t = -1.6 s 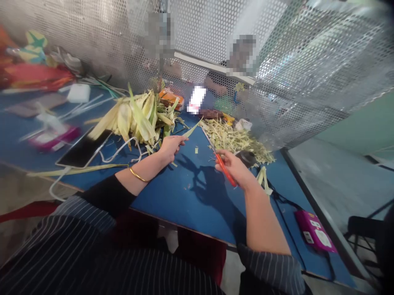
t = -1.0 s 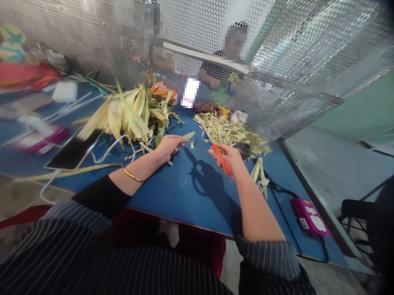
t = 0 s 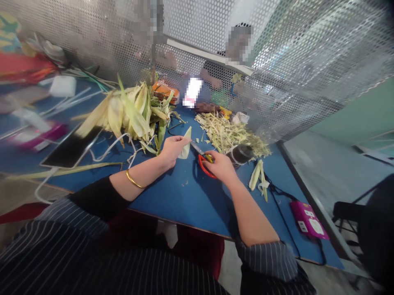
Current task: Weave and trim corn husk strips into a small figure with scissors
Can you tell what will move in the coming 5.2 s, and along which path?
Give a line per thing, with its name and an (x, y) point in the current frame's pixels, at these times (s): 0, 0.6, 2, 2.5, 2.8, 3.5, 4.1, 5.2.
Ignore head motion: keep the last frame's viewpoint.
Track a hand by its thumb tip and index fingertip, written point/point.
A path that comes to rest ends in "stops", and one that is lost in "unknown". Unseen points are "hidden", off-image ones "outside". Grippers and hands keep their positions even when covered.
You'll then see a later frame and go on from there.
red and yellow handled scissors: (204, 158) (210, 164) stops
tapered pale corn husk piece: (186, 143) (193, 146) (206, 138) (208, 140) (206, 139) (200, 142) (201, 141) (205, 144)
left hand: (192, 140)/(191, 142) (199, 143)/(199, 149) (204, 152)/(203, 150) (206, 150)/(206, 151) (207, 153)/(202, 156) (201, 152)/(199, 153) (203, 153)/(203, 152) (205, 153)/(202, 152)
right hand: (204, 161)/(205, 154) (194, 163)/(188, 163) (206, 152)/(209, 155) (207, 153)/(215, 149) (207, 153)/(213, 150) (206, 154)/(203, 153) (206, 154)/(203, 154) (204, 154)/(210, 148)

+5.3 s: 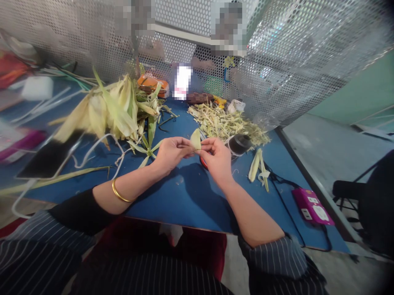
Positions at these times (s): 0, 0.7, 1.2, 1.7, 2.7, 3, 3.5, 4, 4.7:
tapered pale corn husk piece: (196, 140) (203, 135) (202, 135) (201, 137) (192, 134) (193, 136) (198, 138) (189, 138) (196, 137)
right hand: (197, 149)/(202, 143) (203, 145)/(208, 141) (201, 147)/(206, 142) (198, 148)/(203, 143) (199, 149)/(194, 147) (202, 148)/(198, 150) (200, 148)/(205, 145) (201, 148)/(204, 151) (202, 148)/(200, 150)

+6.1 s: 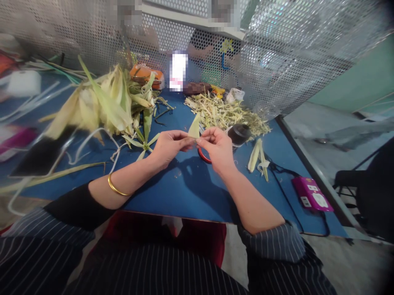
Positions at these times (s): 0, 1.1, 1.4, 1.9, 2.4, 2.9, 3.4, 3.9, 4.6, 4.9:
right hand: (196, 139)/(204, 136) (198, 139)/(203, 132) (198, 139)/(198, 139) (197, 138)/(196, 140) (198, 139)/(203, 134) (199, 138)/(197, 137) (199, 138)/(196, 141) (198, 139)/(202, 137) (197, 138)/(196, 140) (197, 139)/(197, 141)

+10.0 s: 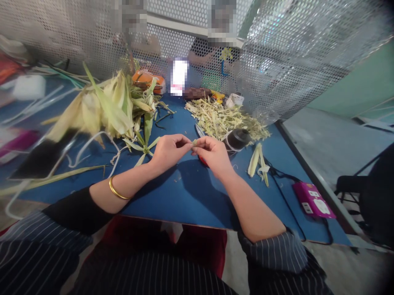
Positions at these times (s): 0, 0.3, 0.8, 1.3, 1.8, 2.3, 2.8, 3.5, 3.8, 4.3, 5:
tapered pale corn husk piece: (194, 144) (195, 140) (193, 140) (183, 131) (181, 128) (173, 122) (175, 123) (175, 126) (176, 126) (177, 127) (179, 129)
left hand: (193, 146)/(192, 148) (197, 142)/(194, 142) (194, 141)/(194, 141) (184, 130)/(182, 133) (180, 127)/(181, 130) (172, 122)/(172, 123) (174, 125)/(174, 124) (177, 126)/(175, 126) (178, 124)/(177, 125) (182, 128)/(180, 127) (183, 128)/(180, 130)
right hand: (191, 147)/(194, 145) (196, 141)/(197, 143) (193, 143)/(193, 145) (214, 158)/(216, 152) (208, 148)/(215, 134) (193, 156)/(199, 136) (192, 156)/(193, 142) (194, 147)/(197, 139) (196, 156)/(200, 139) (201, 155)/(198, 142) (205, 150)/(210, 139)

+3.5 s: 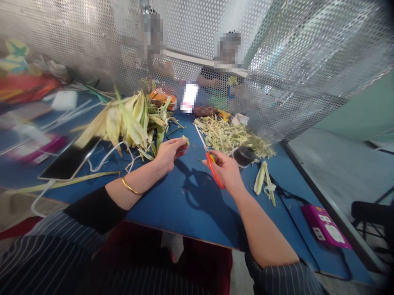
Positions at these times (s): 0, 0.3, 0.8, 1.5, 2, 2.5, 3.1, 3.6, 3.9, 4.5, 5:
red and yellow handled scissors: (210, 159) (211, 161) (211, 163) (212, 160) (207, 167) stops
tapered pale corn husk piece: (186, 141) (187, 140) (188, 141) (189, 144) (199, 155) (202, 157) (202, 158) (202, 159) (201, 158) (207, 156) (206, 157)
woven cross-shaped husk figure: (158, 159) (158, 159) (158, 159) (158, 159) (158, 159) (158, 159) (158, 159) (158, 162) (164, 159) (198, 160) (201, 160)
left hand: (187, 140)/(185, 141) (190, 140)/(188, 139) (192, 143)/(191, 142) (193, 143)/(191, 144) (202, 152)/(199, 154) (203, 157)/(201, 157) (200, 153)/(200, 154) (161, 160)/(153, 158) (169, 156)/(164, 158) (196, 161)/(197, 157) (197, 166)/(203, 156)
right hand: (203, 161)/(205, 154) (204, 170)/(208, 154) (209, 169)/(206, 157) (211, 164)/(217, 154) (201, 159)/(203, 155) (204, 159)/(204, 157) (205, 158)/(204, 158) (205, 160)/(205, 160) (204, 160)/(204, 162) (208, 159)/(209, 161) (209, 157)/(210, 159)

